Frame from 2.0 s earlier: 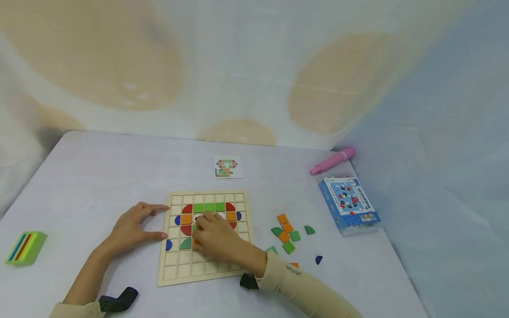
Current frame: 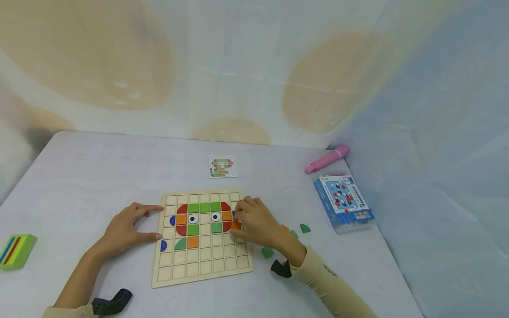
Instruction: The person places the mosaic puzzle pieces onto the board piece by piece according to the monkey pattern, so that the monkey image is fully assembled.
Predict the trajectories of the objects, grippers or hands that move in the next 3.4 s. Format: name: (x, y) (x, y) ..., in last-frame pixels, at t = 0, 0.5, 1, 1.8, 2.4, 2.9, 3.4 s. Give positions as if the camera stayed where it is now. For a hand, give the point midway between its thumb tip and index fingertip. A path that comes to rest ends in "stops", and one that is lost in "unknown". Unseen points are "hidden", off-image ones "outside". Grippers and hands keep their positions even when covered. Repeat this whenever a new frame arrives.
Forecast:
orange square tile: (236, 226) (205, 238) stops
bright green square tile: (284, 246) (284, 246) (284, 246) (284, 246) (284, 246) (283, 244) (248, 242)
right hand: (235, 228) (205, 241) (203, 243) (261, 234) (286, 247) (283, 247) (250, 244)

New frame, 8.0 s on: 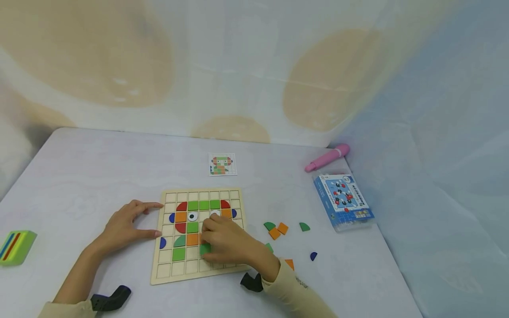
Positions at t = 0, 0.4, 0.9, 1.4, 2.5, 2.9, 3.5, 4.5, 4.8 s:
mint green square tile: (205, 249) (191, 251) stops
orange square tile: (282, 229) (282, 229) (282, 229) (282, 229) (283, 228) (261, 229) (207, 250) stops
right hand: (206, 249) (191, 252) (192, 254) (241, 235) (285, 229) (260, 231) (208, 250) (261, 224) (271, 227)

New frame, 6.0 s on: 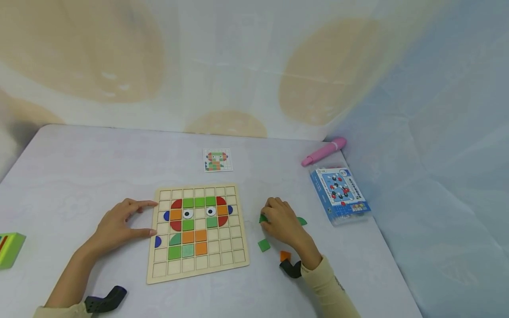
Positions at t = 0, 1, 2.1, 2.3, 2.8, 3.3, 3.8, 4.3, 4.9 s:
green quarter-circle tile: (262, 218) (215, 245) stops
green quarter-circle tile: (301, 221) (301, 221) (301, 221) (301, 221) (302, 221) (300, 221) (299, 219) (293, 219) (217, 241)
right hand: (263, 220) (216, 245) (229, 239) (249, 232) (302, 226) (303, 222) (302, 224) (294, 222) (221, 245)

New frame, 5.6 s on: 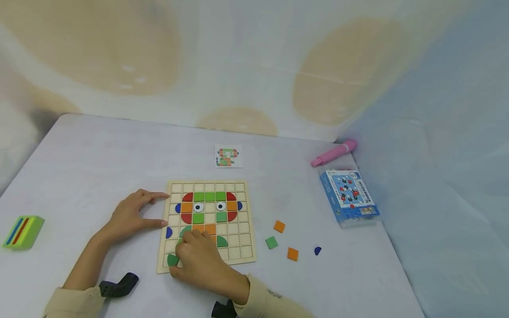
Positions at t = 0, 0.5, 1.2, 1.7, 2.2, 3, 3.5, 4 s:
orange square tile: (279, 226) (279, 226) (279, 226) (279, 226) (279, 226) (280, 227) (272, 228) (204, 251)
right hand: (178, 267) (174, 262) (168, 261) (182, 251) (240, 232) (282, 228) (273, 230) (209, 251)

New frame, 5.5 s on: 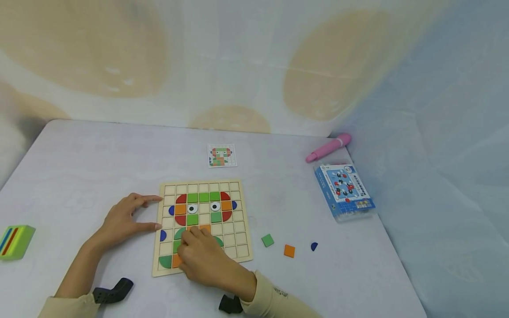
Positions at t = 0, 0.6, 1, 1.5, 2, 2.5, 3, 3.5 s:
orange square tile: (289, 251) (289, 251) (289, 251) (289, 250) (289, 250) (286, 250) (275, 247) (281, 248)
right hand: (183, 261) (184, 262) (207, 252) (273, 249) (291, 254) (288, 253) (279, 250) (279, 247)

